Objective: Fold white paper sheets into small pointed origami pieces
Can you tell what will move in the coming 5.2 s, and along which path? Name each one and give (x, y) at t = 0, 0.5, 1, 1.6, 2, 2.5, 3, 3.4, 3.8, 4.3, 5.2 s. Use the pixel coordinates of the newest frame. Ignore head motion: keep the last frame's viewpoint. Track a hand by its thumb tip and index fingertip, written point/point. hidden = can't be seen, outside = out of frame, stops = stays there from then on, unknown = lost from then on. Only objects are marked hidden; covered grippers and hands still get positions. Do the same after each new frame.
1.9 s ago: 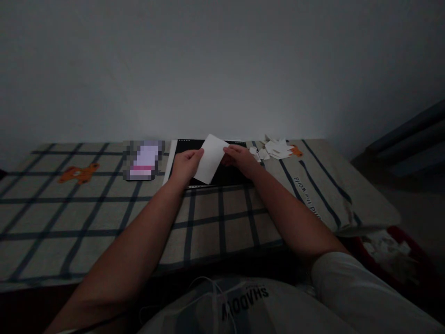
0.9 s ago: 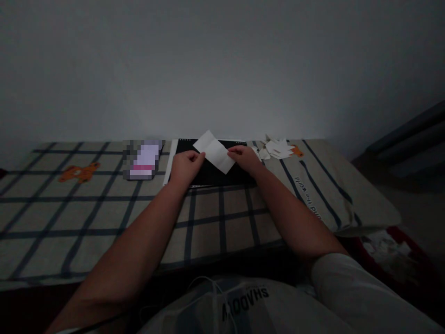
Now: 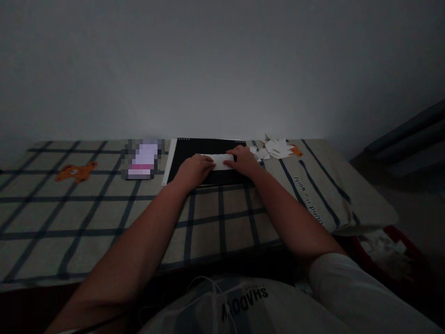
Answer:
white paper sheet: (218, 161) (217, 161) (216, 160) (216, 159) (216, 163) (220, 171) (221, 167) (223, 168) stops
left hand: (212, 167)/(216, 167) (211, 169)/(213, 150) (204, 161)/(209, 153) (205, 160)/(209, 160) (206, 160)/(207, 159) (210, 164)/(216, 152) (213, 166)/(212, 161) (218, 171)/(215, 161) stops
right hand: (224, 162)/(225, 154) (229, 161)/(226, 155) (230, 160)/(231, 159) (230, 160)/(222, 160) (228, 170)/(220, 168) (219, 174)/(213, 167) (223, 170)/(216, 161) (221, 161)/(214, 152) (221, 167)/(215, 158) (222, 167)/(214, 161) (222, 168)/(215, 162)

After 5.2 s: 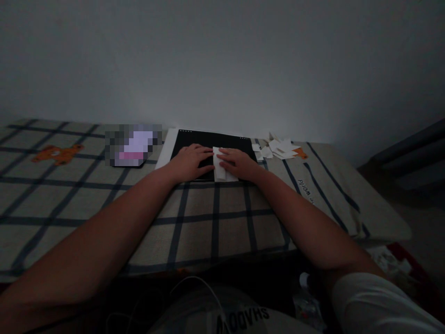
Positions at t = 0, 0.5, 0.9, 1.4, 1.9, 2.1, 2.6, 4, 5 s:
right hand: (220, 165)/(213, 158) (219, 164)/(214, 157) (218, 166)/(213, 156) (217, 167)/(213, 156) (218, 167)/(214, 156) (218, 167)/(214, 156) (217, 168)/(213, 156) (214, 171)/(213, 154) (223, 162)/(220, 160)

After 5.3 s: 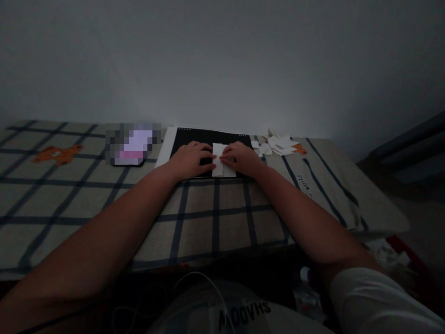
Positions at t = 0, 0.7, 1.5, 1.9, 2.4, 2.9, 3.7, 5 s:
right hand: (222, 160)/(220, 162) (219, 174)/(217, 164) (223, 158)/(223, 162) (223, 154)/(222, 159) (224, 148)/(223, 152) (222, 151)/(222, 152) (223, 170)/(220, 164) (226, 145)/(228, 148)

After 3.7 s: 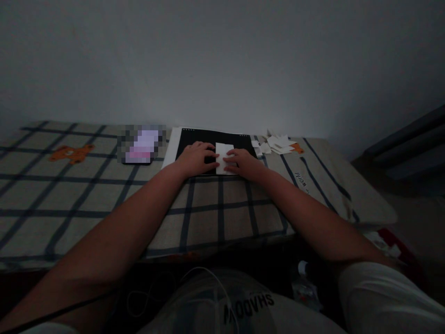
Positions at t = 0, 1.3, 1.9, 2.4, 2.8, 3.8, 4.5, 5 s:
right hand: (225, 168)/(222, 162) (227, 145)/(229, 147) (227, 156)/(230, 161) (228, 172)/(231, 177) (229, 166)/(229, 166) unknown

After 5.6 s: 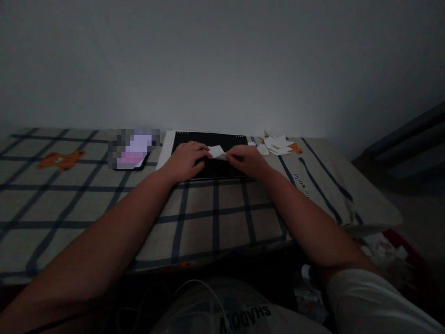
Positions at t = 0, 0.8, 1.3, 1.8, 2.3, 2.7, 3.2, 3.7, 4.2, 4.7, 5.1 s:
white paper sheet: (217, 153) (214, 168) (219, 152) (222, 155) (217, 155) (218, 155) (220, 157) (220, 157) (221, 160) (222, 162) (222, 164)
left hand: (206, 162)/(213, 158) (210, 157)/(212, 156) (211, 151)/(207, 151) (215, 154)/(210, 156) (216, 152)/(211, 153) (217, 153)/(213, 153) (220, 154)/(215, 154) (220, 154)/(217, 154) (221, 157)/(217, 155) (220, 160)/(216, 158) (223, 162)/(217, 160)
right hand: (227, 158)/(223, 161) (228, 148)/(224, 148) (225, 150)/(227, 154) (225, 152)/(234, 156) (220, 154)/(222, 155) (218, 158)/(221, 142) (222, 152)/(226, 146) (220, 154)/(227, 144) (223, 146)/(224, 143) (223, 150)/(222, 148) (225, 146)/(225, 150)

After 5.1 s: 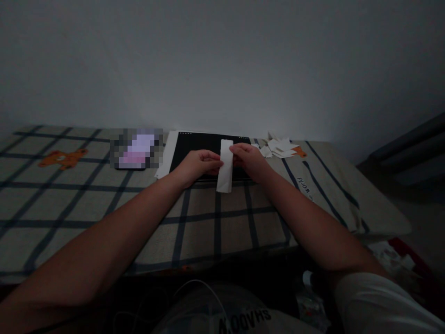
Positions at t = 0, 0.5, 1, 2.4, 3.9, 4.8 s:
white paper sheet: (225, 166) (224, 167) (224, 167) (223, 169) (223, 160) (221, 156)
left hand: (226, 164)/(220, 161) (224, 154)/(221, 158) (224, 159)/(221, 160) (223, 161)/(221, 160) (225, 160)/(221, 159) (222, 155)/(218, 155)

